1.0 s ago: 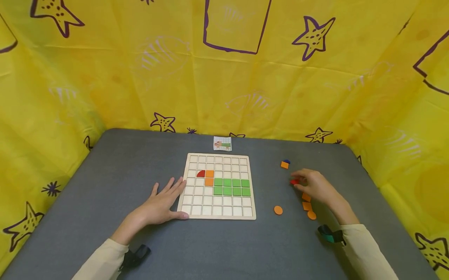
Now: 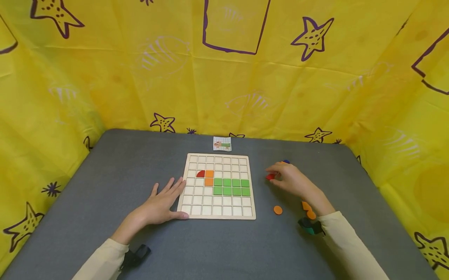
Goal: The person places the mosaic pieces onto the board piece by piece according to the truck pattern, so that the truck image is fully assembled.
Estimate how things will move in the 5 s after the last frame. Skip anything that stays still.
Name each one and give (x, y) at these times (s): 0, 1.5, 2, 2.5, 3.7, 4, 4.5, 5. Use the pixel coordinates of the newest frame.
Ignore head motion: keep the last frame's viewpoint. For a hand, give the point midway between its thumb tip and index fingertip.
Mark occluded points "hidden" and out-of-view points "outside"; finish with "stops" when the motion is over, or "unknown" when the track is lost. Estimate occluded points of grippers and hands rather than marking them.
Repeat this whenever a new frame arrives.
red quarter-circle tile: (270, 177) (231, 176) (219, 179) (207, 180) (190, 181) stops
right hand: (267, 178) (226, 178) (213, 181) (201, 182) (183, 182) (183, 183) (191, 178) (209, 173)

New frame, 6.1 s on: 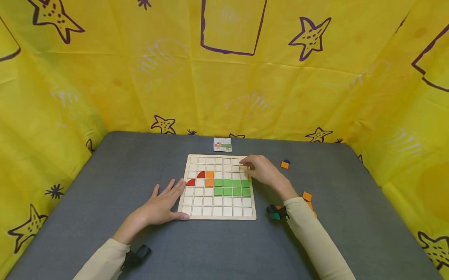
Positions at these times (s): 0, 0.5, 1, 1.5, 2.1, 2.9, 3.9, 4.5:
orange square tile: (285, 165) (285, 165) (285, 165) (285, 165) (284, 165) (269, 164) (251, 166) (241, 170)
right hand: (240, 168) (257, 167) (269, 167) (276, 167) (281, 165) (266, 164) (246, 168) (235, 173)

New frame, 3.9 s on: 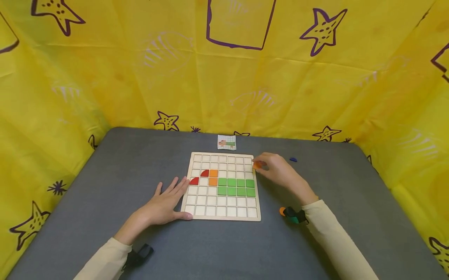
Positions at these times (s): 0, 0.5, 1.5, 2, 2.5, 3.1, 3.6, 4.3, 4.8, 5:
orange square tile: (257, 166) (246, 170) (228, 178) (219, 182) (214, 188) stops
right hand: (252, 167) (240, 172) (221, 181) (211, 187) (207, 191) (206, 193) (215, 191) (232, 191) (256, 187) (264, 185)

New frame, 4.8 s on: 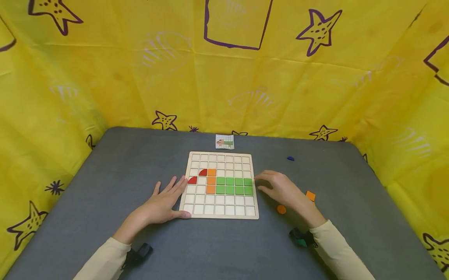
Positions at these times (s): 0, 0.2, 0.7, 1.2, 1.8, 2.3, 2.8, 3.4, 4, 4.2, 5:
orange square tile: (311, 196) (311, 196) (311, 196) (311, 196) (311, 196) (309, 193) (302, 187) (285, 184) (277, 184) (272, 184) (257, 183)
right hand: (254, 185) (262, 184) (281, 184) (297, 189) (308, 196) (306, 194) (300, 188) (283, 185) (275, 185) (270, 185) (254, 184)

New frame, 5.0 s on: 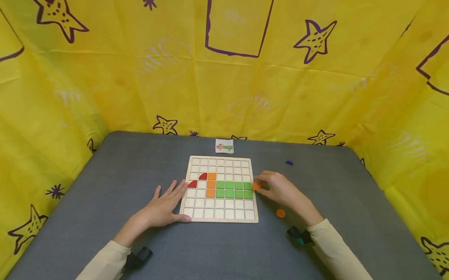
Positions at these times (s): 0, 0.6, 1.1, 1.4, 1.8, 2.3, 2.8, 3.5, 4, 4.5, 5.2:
orange square tile: (257, 186) (243, 184) (229, 183) (221, 186) (212, 189) (203, 192) stops
right hand: (253, 187) (239, 186) (225, 185) (216, 188) (207, 191) (198, 194) (195, 196) (210, 192) (232, 186) (250, 187) (277, 192)

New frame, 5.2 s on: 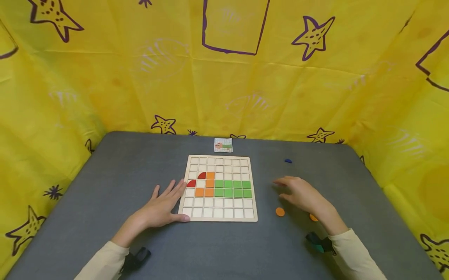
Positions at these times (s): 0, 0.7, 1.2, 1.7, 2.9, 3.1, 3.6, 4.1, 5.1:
orange square tile: hidden hidden (309, 205) (307, 203) (277, 190) (272, 189) (256, 190) (242, 191) (214, 191)
right hand: (276, 191) (299, 202) (304, 206) (302, 203) (272, 190) (266, 191) (249, 192) (235, 192) (209, 194)

